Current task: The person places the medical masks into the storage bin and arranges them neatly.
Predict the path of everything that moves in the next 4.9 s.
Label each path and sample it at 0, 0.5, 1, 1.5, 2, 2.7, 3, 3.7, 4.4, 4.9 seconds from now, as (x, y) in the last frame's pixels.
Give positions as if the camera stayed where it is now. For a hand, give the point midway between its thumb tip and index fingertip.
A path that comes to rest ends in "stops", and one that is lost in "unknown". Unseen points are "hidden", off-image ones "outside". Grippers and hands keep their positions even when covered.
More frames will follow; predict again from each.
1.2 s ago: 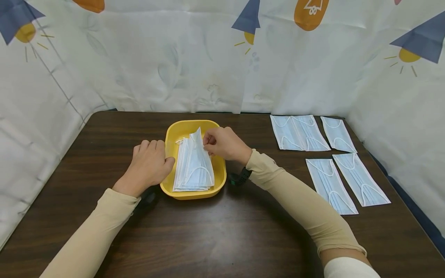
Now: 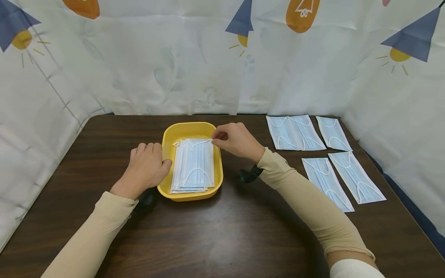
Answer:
right hand: (205, 142) (224, 135) (245, 129) (263, 119) (280, 112) (285, 121) (285, 124) (285, 128) (285, 133) (286, 133)

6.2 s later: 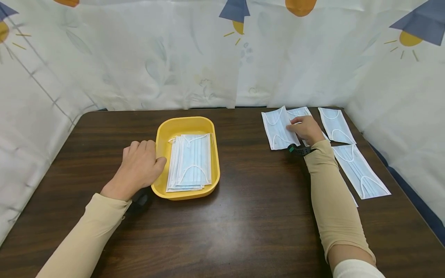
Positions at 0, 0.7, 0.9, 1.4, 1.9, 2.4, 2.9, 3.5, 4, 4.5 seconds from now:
light blue medical mask: (280, 129) (279, 127) (279, 126) (279, 124) (278, 125) (272, 131) (265, 137) (258, 139) (250, 138) (240, 134)
right hand: (284, 126) (283, 124) (282, 124) (282, 123) (282, 123) (275, 129) (268, 134) (261, 135) (253, 133) (243, 128)

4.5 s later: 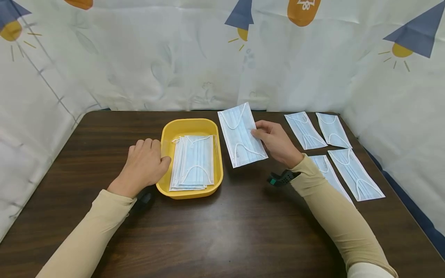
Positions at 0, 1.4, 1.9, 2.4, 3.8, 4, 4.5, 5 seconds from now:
light blue medical mask: (242, 135) (207, 141) (200, 142) (194, 144) (191, 156) (192, 157) (194, 157) (197, 156)
right hand: (244, 130) (204, 133) (195, 136) (189, 137) (191, 145) (192, 142) (199, 140) (200, 143)

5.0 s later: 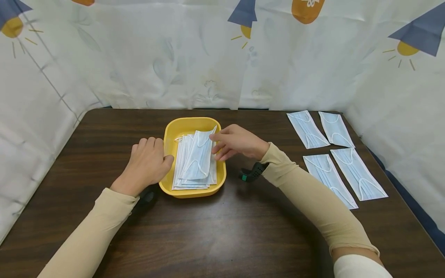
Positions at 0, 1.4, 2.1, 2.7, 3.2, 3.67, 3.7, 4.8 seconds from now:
right hand: (202, 141) (206, 147) (225, 143) (248, 141) (267, 141) (286, 143) (287, 144) (316, 143)

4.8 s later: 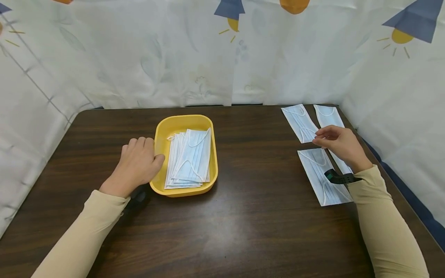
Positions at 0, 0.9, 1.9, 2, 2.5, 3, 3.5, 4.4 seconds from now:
right hand: (310, 137) (315, 146) (316, 153) (316, 154) (316, 153) (313, 150) stops

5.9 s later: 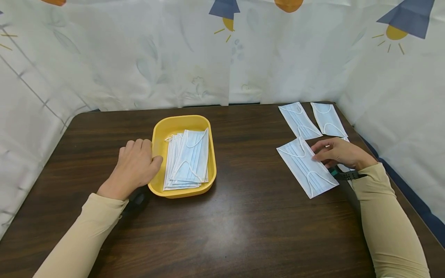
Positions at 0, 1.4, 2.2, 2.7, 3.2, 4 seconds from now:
light blue medical mask: (307, 166) (297, 154) (291, 149) (287, 146) (285, 143) (268, 143)
right hand: (308, 156) (303, 144) (298, 140) (293, 138) (287, 135) (270, 136)

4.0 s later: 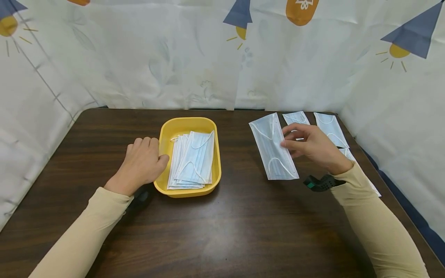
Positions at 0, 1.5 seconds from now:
light blue medical mask: (274, 148) (223, 130)
right hand: (275, 141) (222, 121)

